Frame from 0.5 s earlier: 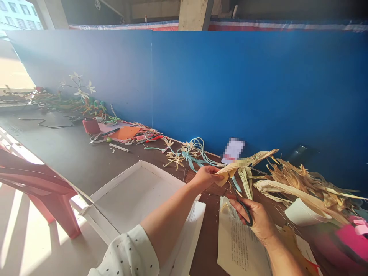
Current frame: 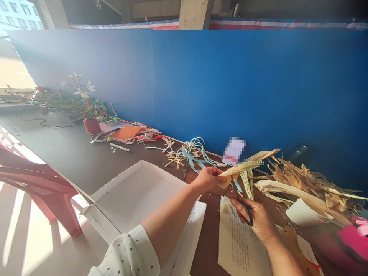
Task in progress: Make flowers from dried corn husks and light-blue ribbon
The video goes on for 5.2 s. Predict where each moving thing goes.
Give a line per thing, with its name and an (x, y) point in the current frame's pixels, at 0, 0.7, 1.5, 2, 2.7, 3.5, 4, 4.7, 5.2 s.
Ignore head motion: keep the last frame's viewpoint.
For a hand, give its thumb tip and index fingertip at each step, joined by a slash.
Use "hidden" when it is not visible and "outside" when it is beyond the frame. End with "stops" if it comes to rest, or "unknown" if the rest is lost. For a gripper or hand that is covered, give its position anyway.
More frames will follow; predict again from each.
dried corn husk piece: (232, 172) (232, 171) (232, 171) (232, 171) (231, 169) (229, 165) (229, 165) (227, 165) (226, 164)
right hand: (231, 202)/(227, 197) (232, 201)/(228, 198) (231, 202)/(228, 197) (233, 201)/(229, 198) (233, 199)/(234, 209) (230, 202)/(228, 204) (229, 204)/(229, 206) stops

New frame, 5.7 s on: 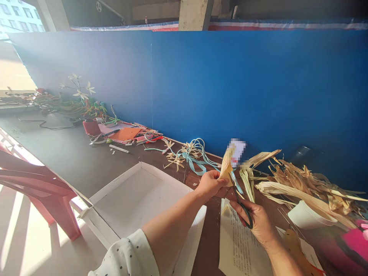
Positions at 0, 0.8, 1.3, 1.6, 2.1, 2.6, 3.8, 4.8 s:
dried corn husk piece: (227, 166) (227, 167) (225, 171) (224, 169) (226, 171) hidden (228, 176) (227, 177)
left hand: (229, 181)/(224, 181) (231, 182)/(226, 182) (224, 173)/(223, 177) (225, 173)/(223, 175) (228, 175)/(225, 177) unknown
right hand: (231, 206)/(228, 203) (231, 205)/(228, 204) (231, 205)/(228, 201) (231, 206)/(229, 202) (233, 206)/(231, 204) (232, 202)/(230, 202) (232, 204)/(238, 213) (232, 204)/(236, 213)

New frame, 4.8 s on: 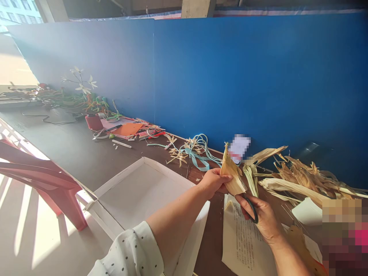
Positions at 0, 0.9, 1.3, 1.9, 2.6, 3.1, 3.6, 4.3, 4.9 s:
dried corn husk piece: (232, 173) (233, 175) (233, 175) (233, 176) (231, 174) (242, 187) (233, 175) (237, 178) (237, 176)
black-handled scissors: (248, 202) (250, 203) (250, 203) (250, 203) (257, 197) (265, 198) (265, 195) (261, 196) (264, 196)
left hand: (235, 177)/(232, 175) (238, 180)/(234, 178) (237, 180)/(234, 178) (237, 179)/(234, 178) (235, 176)/(232, 176) (245, 192)/(237, 191) (238, 178)/(234, 178) (245, 186)/(240, 184) (249, 190)/(244, 187)
right hand: (236, 200)/(240, 208) (238, 199)/(243, 211) (238, 199)/(243, 209) (237, 199)/(244, 210) (246, 194)/(245, 188) (251, 193)/(251, 183) (255, 191)/(250, 186) (249, 192)/(251, 185) (250, 190)/(251, 185)

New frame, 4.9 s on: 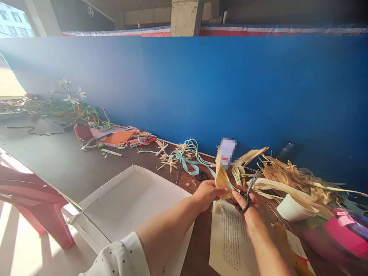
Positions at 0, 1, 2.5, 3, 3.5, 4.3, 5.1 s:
dried corn husk piece: (222, 178) (206, 166) (209, 167) (210, 168) (210, 167) (212, 169) (213, 169)
black-handled scissors: (247, 195) (229, 203) stops
left hand: (231, 190)/(229, 188) (217, 173)/(214, 173) (219, 176)/(216, 175) (219, 176)/(217, 175) (219, 175)/(215, 176) (220, 179)/(218, 178) (218, 179)/(218, 179)
right hand: (233, 190)/(235, 186) (220, 199)/(216, 197) (221, 199)/(219, 198) (221, 202)/(219, 198) stops

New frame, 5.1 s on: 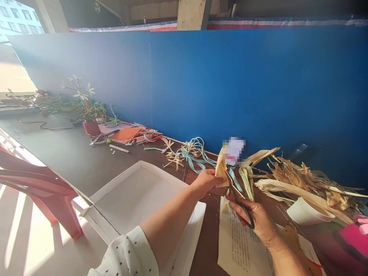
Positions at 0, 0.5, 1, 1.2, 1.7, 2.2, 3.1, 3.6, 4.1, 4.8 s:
dried corn husk piece: (221, 169) (222, 168) (222, 168) (224, 168) (225, 169) (225, 168) (228, 172) (228, 172) (230, 171) (231, 171)
left hand: (228, 179)/(226, 179) (229, 180)/(227, 180) (228, 179)/(226, 181) (228, 181)/(226, 182) (229, 183)/(226, 184) (230, 182)/(227, 184) (232, 185)/(230, 186) (232, 184)/(229, 185) (232, 183)/(227, 184) (229, 180)/(224, 180)

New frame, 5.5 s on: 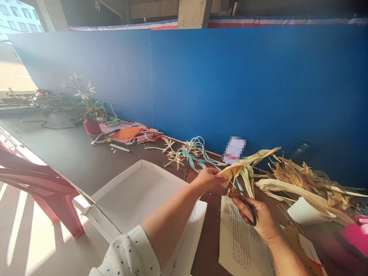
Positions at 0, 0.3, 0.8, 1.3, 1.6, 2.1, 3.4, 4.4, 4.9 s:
dried corn husk piece: (232, 169) (232, 170) (233, 169) (233, 167) (230, 164) (232, 166) (230, 164) (227, 163) (225, 166)
black-handled scissors: (244, 202) (244, 202) (245, 201) (242, 202) (238, 203) (237, 202) (240, 202) stops

